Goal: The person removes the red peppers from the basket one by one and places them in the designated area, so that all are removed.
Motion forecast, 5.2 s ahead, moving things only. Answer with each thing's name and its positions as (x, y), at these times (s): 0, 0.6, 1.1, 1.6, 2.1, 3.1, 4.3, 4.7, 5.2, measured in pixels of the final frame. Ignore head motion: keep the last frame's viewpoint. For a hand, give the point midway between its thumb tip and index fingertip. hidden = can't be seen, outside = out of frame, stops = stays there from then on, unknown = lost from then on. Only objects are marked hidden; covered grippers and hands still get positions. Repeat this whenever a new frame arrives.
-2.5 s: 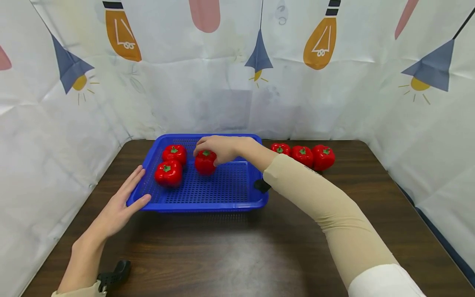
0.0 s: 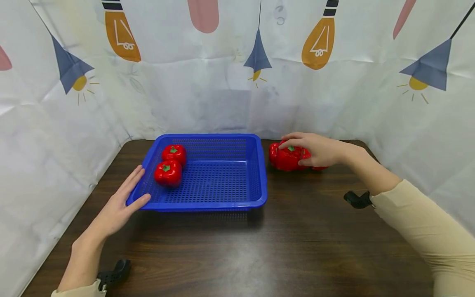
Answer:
red bell pepper: (289, 158) (284, 170) (282, 174) (282, 174) (280, 171) stops
right hand: (284, 156) (279, 172) (276, 176) (277, 173) (272, 156) (206, 156) (162, 176) (157, 180) (161, 181)

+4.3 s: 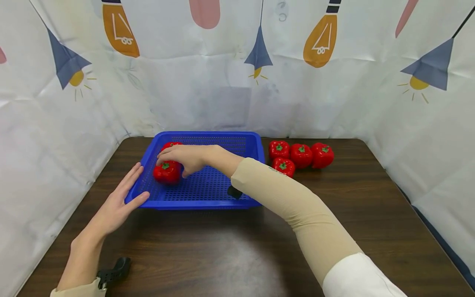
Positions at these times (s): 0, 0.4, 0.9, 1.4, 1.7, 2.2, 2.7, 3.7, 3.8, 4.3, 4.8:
red bell pepper: (167, 172) (167, 172) (172, 175) (180, 178) (186, 178) (194, 175) (210, 166) (254, 152) (261, 151) (291, 150) (311, 160)
right hand: (161, 174) (156, 178) (160, 179) (169, 181) (177, 181) (186, 176) (201, 166) (250, 151) (256, 150) (287, 150) (307, 159)

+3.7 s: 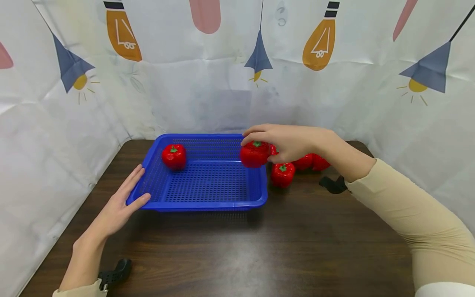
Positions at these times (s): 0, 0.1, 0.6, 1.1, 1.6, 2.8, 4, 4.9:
red bell pepper: (254, 153) (260, 153) (290, 152) (310, 161) (311, 171) (305, 175) stops
right hand: (250, 153) (256, 152) (287, 152) (306, 161) (308, 172) (301, 176) (301, 166) (251, 144)

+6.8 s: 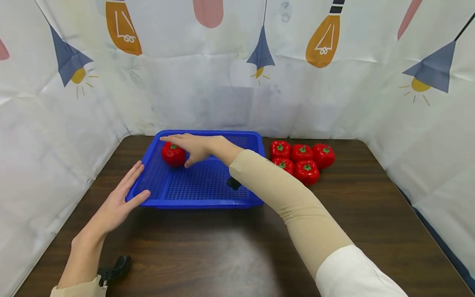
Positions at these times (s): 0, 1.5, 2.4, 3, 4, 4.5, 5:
red bell pepper: (174, 154) (171, 156) (181, 162) (191, 166) (210, 166) (233, 157) (258, 151)
right hand: (163, 154) (159, 162) (167, 163) (177, 168) (199, 167) (223, 158) (250, 150)

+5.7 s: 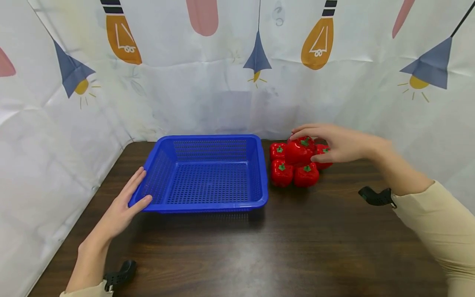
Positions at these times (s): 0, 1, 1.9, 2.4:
red bell pepper: (300, 151) (334, 164) (332, 172) (330, 174)
right hand: (295, 150) (330, 165) (331, 174) (329, 176)

